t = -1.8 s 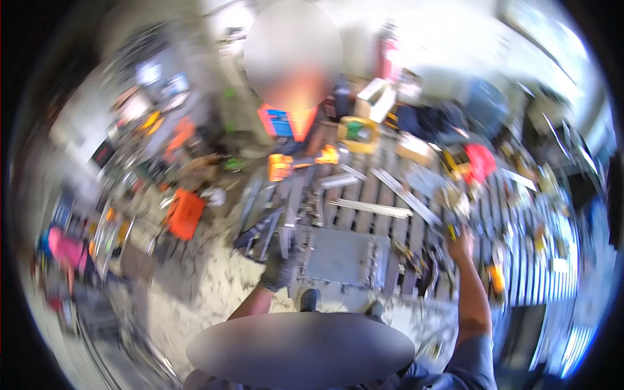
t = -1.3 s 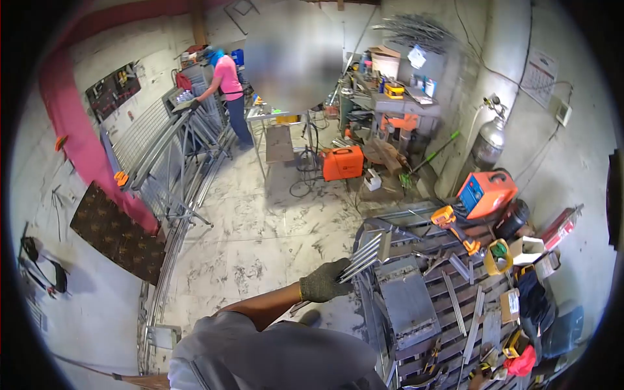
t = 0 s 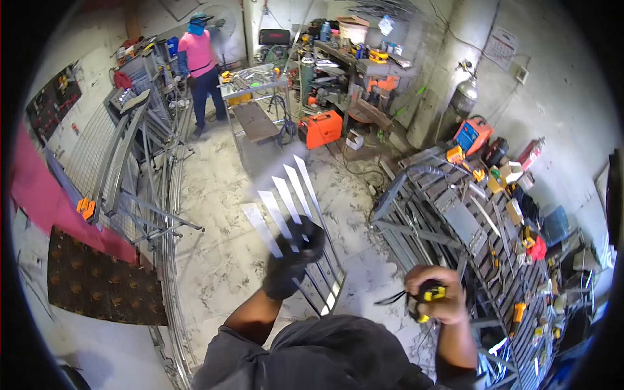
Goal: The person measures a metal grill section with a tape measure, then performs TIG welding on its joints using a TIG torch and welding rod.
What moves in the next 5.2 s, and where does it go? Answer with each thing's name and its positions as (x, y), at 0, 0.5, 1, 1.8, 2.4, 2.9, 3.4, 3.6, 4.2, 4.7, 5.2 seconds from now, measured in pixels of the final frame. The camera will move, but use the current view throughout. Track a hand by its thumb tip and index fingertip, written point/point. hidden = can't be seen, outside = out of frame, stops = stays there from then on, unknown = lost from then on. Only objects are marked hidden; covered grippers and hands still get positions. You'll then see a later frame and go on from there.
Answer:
steel grill section with five rods: (298, 242) (203, 274) (262, 248) (375, 280) (368, 281) (336, 248) (352, 187) (378, 186) (396, 176) (405, 167) (429, 130)
yellow and black tape measure: (427, 298) (430, 351) (435, 388) (375, 307) (376, 309) (405, 327) (413, 334) (428, 323) (441, 316) (452, 306) (504, 292)
left hand: (309, 249)/(305, 233) (247, 296)/(229, 272) (284, 278)/(264, 251) (367, 304)/(372, 290) (364, 303)/(368, 289) (337, 254)/(344, 234) (335, 179)/(340, 170) (350, 190)/(363, 169) (355, 179)/(380, 168) (359, 162)/(381, 136) (376, 109)/(393, 86)
right hand: (420, 312)/(414, 283) outside outside/(415, 363) (366, 319)/(381, 306) (370, 320)/(384, 310) (392, 328)/(389, 316) (415, 318)/(408, 323) (432, 305)/(425, 312) (443, 299)/(437, 307) (455, 289)/(450, 302) (505, 280)/(497, 285)

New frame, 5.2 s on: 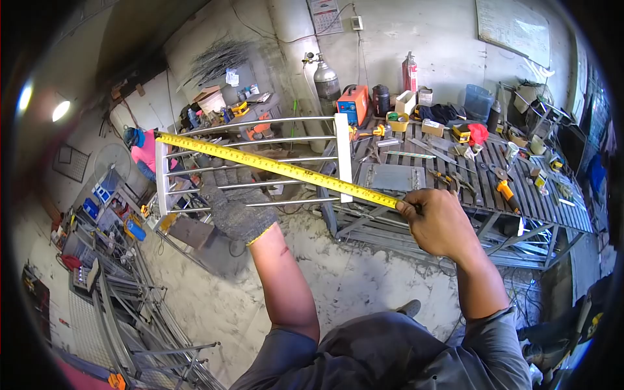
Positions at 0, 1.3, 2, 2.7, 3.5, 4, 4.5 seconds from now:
steel grill section with five rods: (252, 164) (254, 158) (319, 249) (321, 246) (315, 218) (323, 207) (323, 205)
yellow and black tape measure: (417, 213) (425, 215) (469, 246) (472, 254) (462, 252) stops
left hand: (206, 186)/(207, 160) (197, 184)/(200, 158) (295, 221)/(305, 218) (294, 219)/(309, 213) (272, 188)/(275, 177) (278, 186)/(288, 174) (276, 185)/(286, 173)
right hand: (404, 205)/(408, 213) (414, 207)/(417, 213) (456, 236)/(461, 239) (459, 244)/(464, 247) (455, 244)/(460, 251) (456, 250)/(459, 261) (456, 248)/(458, 252)

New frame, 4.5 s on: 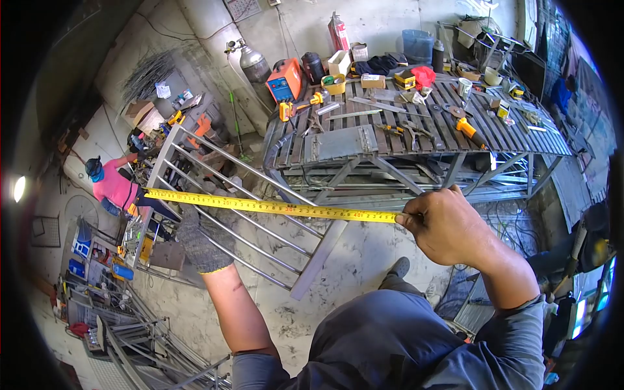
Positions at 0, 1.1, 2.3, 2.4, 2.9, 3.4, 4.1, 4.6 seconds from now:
steel grill section with five rods: (242, 207) (278, 214) (288, 174) (283, 172) (263, 156) (264, 154) (265, 162) (271, 161)
yellow and black tape measure: (419, 222) (431, 224) (428, 127) stops
grey metal jig plate: (340, 142) (340, 142) (340, 142) (340, 142) (341, 147) (331, 131) (339, 144) (371, 121)
left hand: (185, 203)/(195, 185) (260, 199)/(269, 197) (311, 177)/(296, 167) (302, 176)/(289, 167) (275, 160)/(270, 154) (273, 159)/(271, 153) (278, 166)/(266, 157) (286, 166)/(273, 156)
right hand: (406, 220)/(411, 223) (404, 203)/(406, 210) (391, 129)/(395, 124) (366, 151)/(368, 155) (358, 156)/(357, 161) (335, 130)/(342, 130) (338, 128)/(346, 133) (370, 103)/(376, 108)

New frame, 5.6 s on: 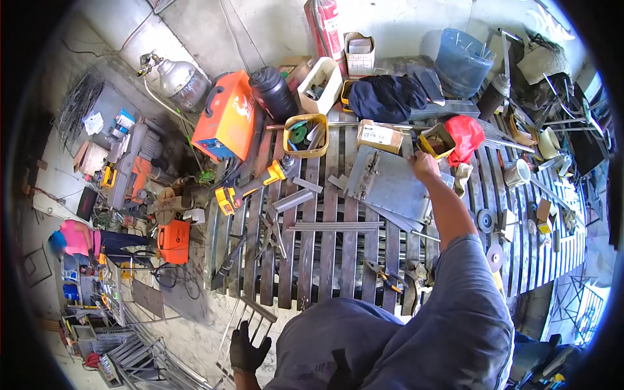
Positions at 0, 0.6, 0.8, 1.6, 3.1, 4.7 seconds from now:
steel grill section with five rods: (244, 336) (265, 287) (265, 289) (287, 300) (307, 293) (307, 293)
left hand: (269, 342)/(244, 323) (302, 311)/(300, 277) (297, 318)/(305, 288) (264, 280)/(271, 268) (268, 351)/(276, 359) (180, 325)/(174, 319)
right hand: (410, 156)/(415, 157) (402, 273)/(404, 264) (394, 310)/(400, 303) (381, 380)/(388, 379) outside (366, 378)/(370, 371)

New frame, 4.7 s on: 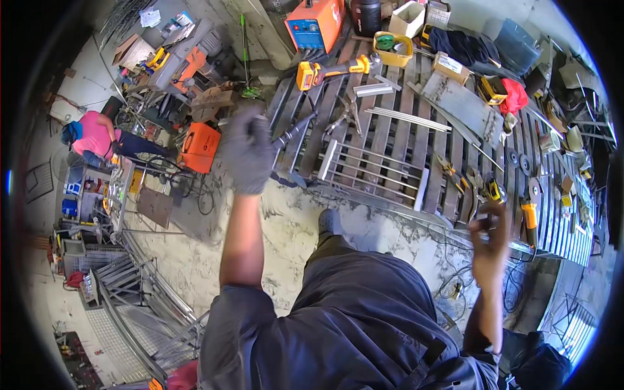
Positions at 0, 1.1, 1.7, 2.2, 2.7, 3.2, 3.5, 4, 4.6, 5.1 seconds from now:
TIG torch with pink nozzle: (294, 131) (361, 179) outside outside (427, 387) outside outside outside (447, 382) (437, 383)
left hand: (262, 119)/(257, 110) (303, 257)/(312, 218) outside outside outside outside outside outside outside outside
right hand: (474, 225)/(488, 201) (319, 206)/(309, 206) outside outside outside outside outside unknown

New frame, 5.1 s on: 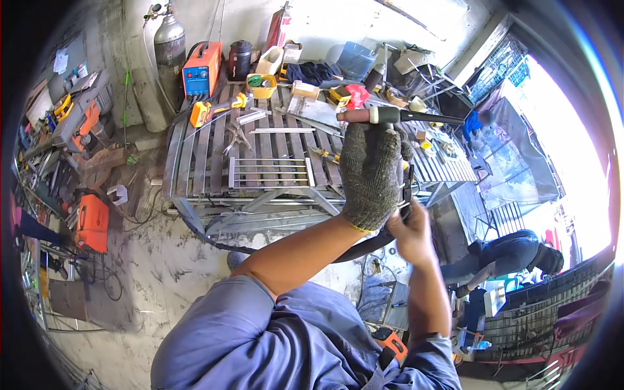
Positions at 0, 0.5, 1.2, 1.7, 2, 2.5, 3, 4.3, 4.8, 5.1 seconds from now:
TIG torch with pink nozzle: (398, 151) (404, 165) (389, 173) (398, 179) (403, 196) (407, 197) (406, 185) (409, 186) (404, 197) (413, 200)
left hand: (396, 130)/(396, 122) (432, 164)/(409, 144) (412, 172)/(398, 148) (399, 175)/(407, 168) (407, 194)/(413, 184) (411, 189)/(416, 187) (410, 178)/(409, 164) (432, 195)/(417, 164) (410, 190)/(412, 189) (420, 196)/(418, 191)
right hand: (388, 205)/(385, 197) (382, 217)/(381, 215) (390, 215)/(381, 219) (439, 201)/(418, 209) (450, 185)/(447, 196) (449, 196)/(456, 190) (402, 219)/(396, 224) (403, 222)/(393, 216) (461, 206)/(437, 212) (455, 199)/(450, 223)

